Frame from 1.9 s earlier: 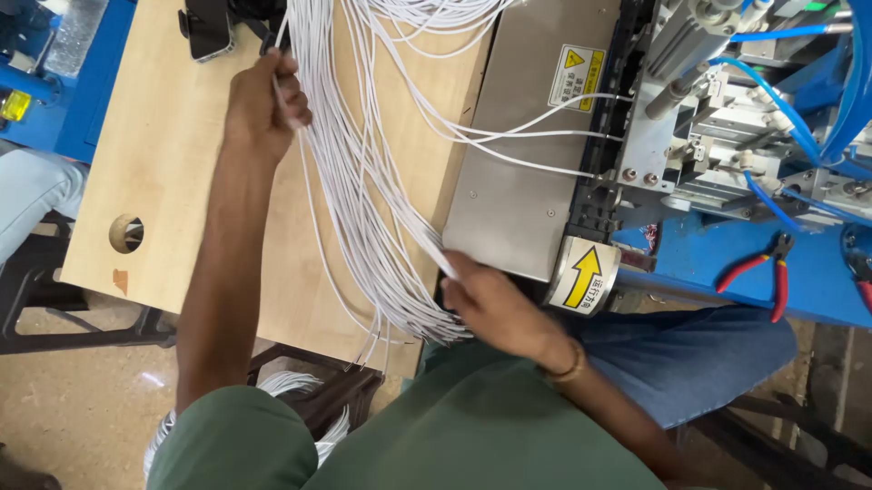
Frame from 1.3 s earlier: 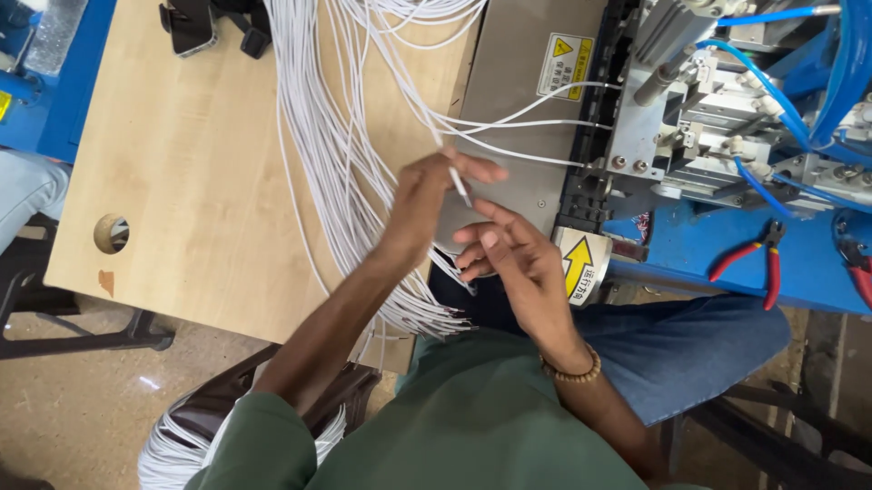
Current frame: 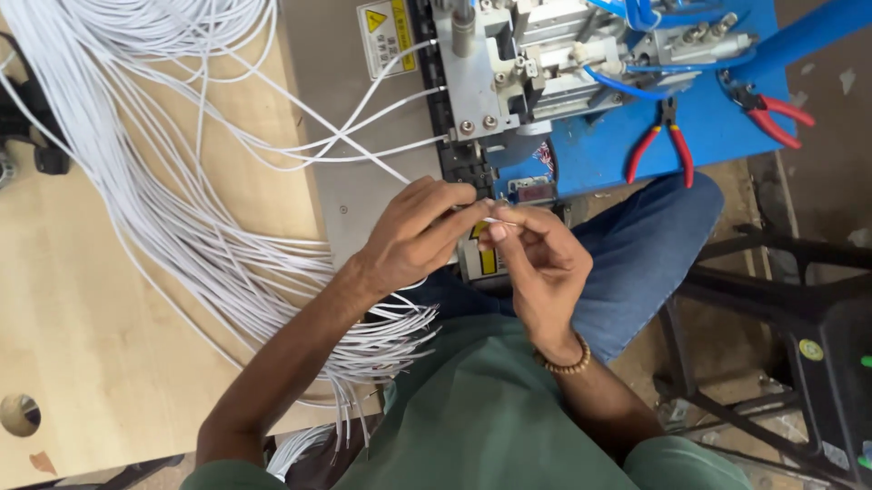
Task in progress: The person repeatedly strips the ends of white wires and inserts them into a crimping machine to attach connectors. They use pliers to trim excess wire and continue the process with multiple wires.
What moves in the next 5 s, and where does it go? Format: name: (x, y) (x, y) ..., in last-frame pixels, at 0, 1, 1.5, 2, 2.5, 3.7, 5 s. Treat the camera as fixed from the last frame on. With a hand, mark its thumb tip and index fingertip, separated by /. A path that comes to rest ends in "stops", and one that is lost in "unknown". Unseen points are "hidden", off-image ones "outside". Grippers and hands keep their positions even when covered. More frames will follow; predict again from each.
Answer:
left hand: (466, 224)/(486, 201) (443, 216)/(461, 199) (445, 207)/(456, 192) (449, 205)/(450, 196) (457, 205)/(454, 199) (448, 202)/(465, 178) (447, 197)/(459, 167)
right hand: (500, 228)/(501, 211) (491, 217)/(507, 195) (483, 211)/(503, 195) (486, 210)/(510, 196) (483, 211)/(495, 194) (503, 186)/(500, 181) (508, 158)/(505, 169)

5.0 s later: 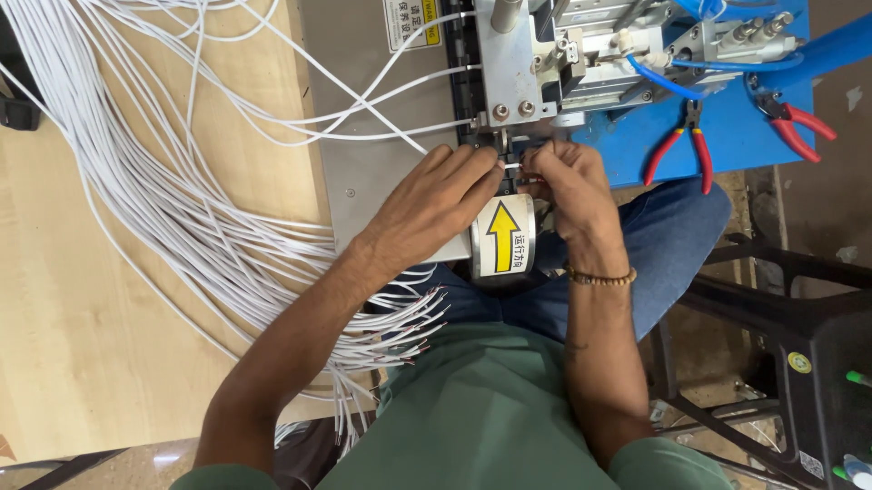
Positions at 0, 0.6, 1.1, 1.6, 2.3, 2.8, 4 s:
white wire: (381, 118) (382, 121) (377, 119) (402, 85) (394, 71) stops
small bunch of white wires: hidden hidden hidden hidden (288, 238) (347, 297) (380, 241)
left hand: (476, 195)/(492, 165) (478, 194)/(494, 166) (468, 192)/(492, 166) (389, 126)/(377, 108) (311, 245)/(283, 256) (265, 249)/(287, 244) (319, 301)/(311, 254)
right hand: (533, 159)/(529, 169) (534, 165)/(531, 161) (544, 157)/(539, 160) (418, 326)/(420, 270) (384, 394)/(373, 331) (386, 350)/(363, 331) (470, 283)/(449, 265)

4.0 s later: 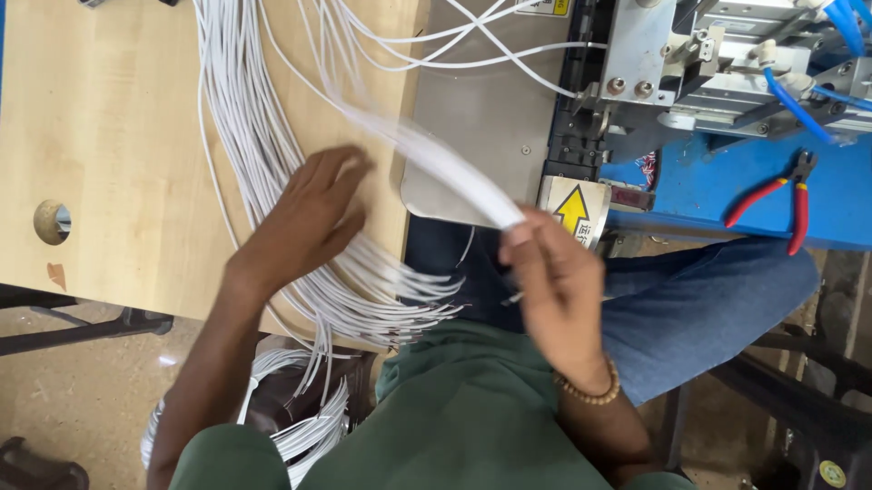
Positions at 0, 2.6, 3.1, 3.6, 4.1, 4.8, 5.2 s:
small bunch of white wires: (443, 163) (422, 126) (421, 249) (381, 293) (444, 205) (459, 202) (446, 189)
left hand: (361, 212)/(369, 164) outside (428, 241)/(407, 230) (370, 308)/(367, 276) (473, 214)/(487, 200) (555, 209)/(538, 227) (546, 177)/(561, 187)
right hand: (519, 232)/(502, 211) (505, 196)/(504, 177) (459, 295)/(444, 264) (424, 321)/(416, 306) (537, 254)/(531, 232) (572, 206)/(591, 178) (576, 184)/(657, 156)

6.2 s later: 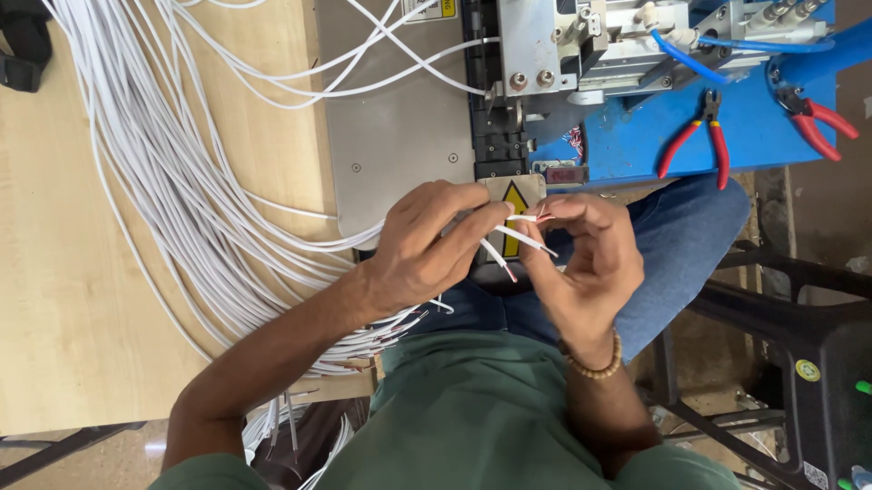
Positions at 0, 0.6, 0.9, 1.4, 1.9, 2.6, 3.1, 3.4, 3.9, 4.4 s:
small bunch of white wires: (371, 237) (370, 249) (368, 249) (356, 233) (358, 212) (353, 210) (353, 212) (352, 198) (356, 197) (354, 223)
white wire: hidden hidden hidden hidden hidden (360, 197) (360, 197) (366, 179) (370, 178) (360, 210)
left hand: (482, 225)/(502, 204) (492, 232)/(510, 203) (480, 225)/(501, 197) (488, 232)/(512, 217) (492, 222)/(517, 207) (475, 188)/(497, 157) (474, 182)/(490, 154) stops
right hand: (523, 231)/(561, 205) (529, 213)/(553, 203) (528, 223)/(554, 200) (559, 235)/(545, 232) (562, 242)/(559, 237) (546, 149)/(545, 148) (549, 150)/(545, 151) (550, 152)/(548, 156) (549, 163)/(548, 156) (547, 145)/(547, 146)

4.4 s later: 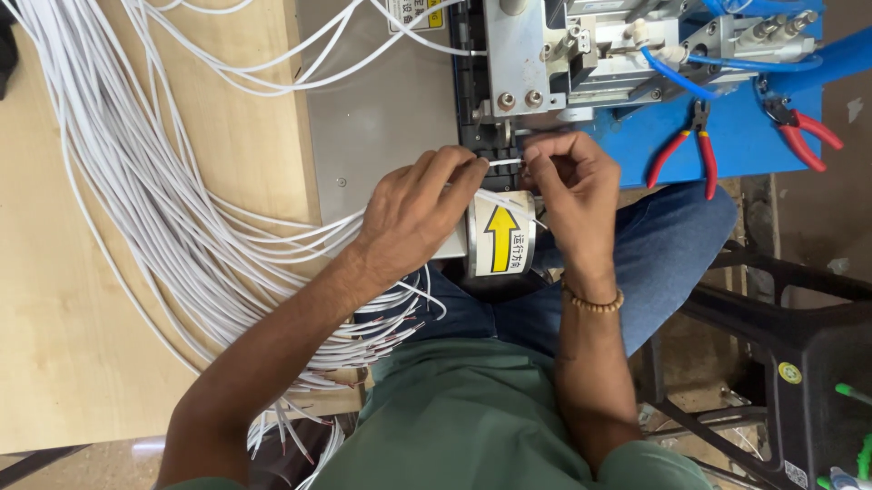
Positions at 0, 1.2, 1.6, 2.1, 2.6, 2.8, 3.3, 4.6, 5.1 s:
small bunch of white wires: (341, 231) (334, 252) (340, 248) (341, 244) (342, 245) (340, 247) (337, 237) (335, 221) (339, 220)
white wire: (346, 218) (384, 121) stops
white wire: hidden (377, 188) (377, 189) (378, 188) (376, 191) (374, 192) (371, 185) (360, 154) (365, 156)
left hand: (462, 186)/(476, 157) (477, 220)/(502, 189) (479, 222)/(498, 194) (474, 230)/(501, 204) (474, 240)/(502, 203) (473, 229)/(501, 195) (457, 204)/(490, 164) (459, 194)/(479, 160) (461, 187)/(475, 155)
right hand: (532, 151)/(532, 152) (523, 218)/(558, 191) (527, 217)/(551, 203) (520, 227)/(528, 198) (523, 223)/(540, 221) (526, 225)/(552, 197) (537, 172)/(539, 165) (530, 156)/(527, 152) (530, 156)/(525, 156)

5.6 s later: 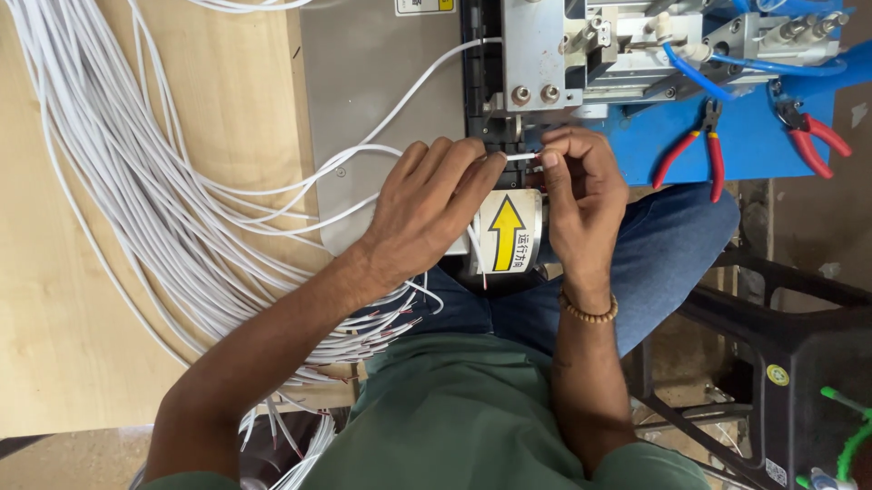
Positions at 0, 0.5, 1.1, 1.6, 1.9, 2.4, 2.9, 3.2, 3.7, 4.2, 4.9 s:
small bunch of white wires: (343, 215) (343, 215) (345, 214) (343, 216) (343, 216) (345, 226) (344, 230) (344, 227) (327, 227) (349, 235) (348, 245)
white wire: (371, 147) (370, 147) (372, 148) (370, 149) (371, 149) (370, 148) (361, 155) (358, 164) (345, 165) (376, 156) (375, 156)
left hand: (478, 180)/(493, 154) (474, 176)/(487, 151) (472, 188)/(488, 151) (472, 185)/(485, 152) (470, 187)/(485, 150) (465, 188)/(485, 150) (483, 170)/(475, 144) (488, 166)/(460, 186) (447, 162)/(426, 193) (500, 244)/(504, 233) (495, 233)/(519, 215)
right hand: (549, 152)/(548, 149) (542, 152)/(539, 155) (548, 155)/(542, 153) (540, 150)/(540, 144) (550, 152)/(541, 158) (551, 153)/(540, 152) (554, 154)/(541, 155) (559, 151)/(543, 154) (574, 146)/(554, 147) (548, 278)/(557, 258) (542, 242)/(557, 216)

